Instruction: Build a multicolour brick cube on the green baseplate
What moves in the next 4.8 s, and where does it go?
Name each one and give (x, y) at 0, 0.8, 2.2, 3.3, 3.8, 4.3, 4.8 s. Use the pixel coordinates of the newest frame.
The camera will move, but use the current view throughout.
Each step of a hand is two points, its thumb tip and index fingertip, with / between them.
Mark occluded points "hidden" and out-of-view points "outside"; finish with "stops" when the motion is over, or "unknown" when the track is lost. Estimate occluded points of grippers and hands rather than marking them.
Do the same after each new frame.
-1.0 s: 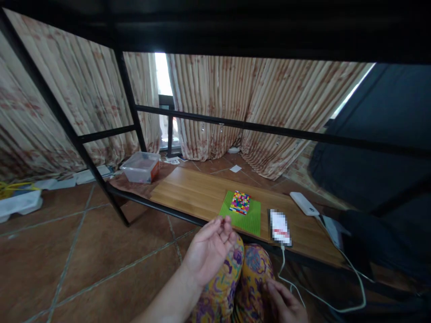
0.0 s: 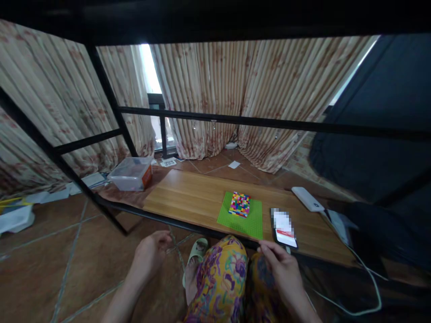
left hand: (170, 243)/(172, 244) (226, 193)/(237, 195) (224, 237)/(225, 227) (207, 226)/(210, 218) (217, 227)/(218, 220) (229, 189)/(230, 195) (236, 191)/(237, 193)
right hand: (261, 245)/(258, 242) (239, 203)/(236, 196) (234, 249)/(232, 230) (237, 259)/(232, 251) (238, 246)/(235, 243) (259, 198)/(254, 198) (244, 191)/(241, 190)

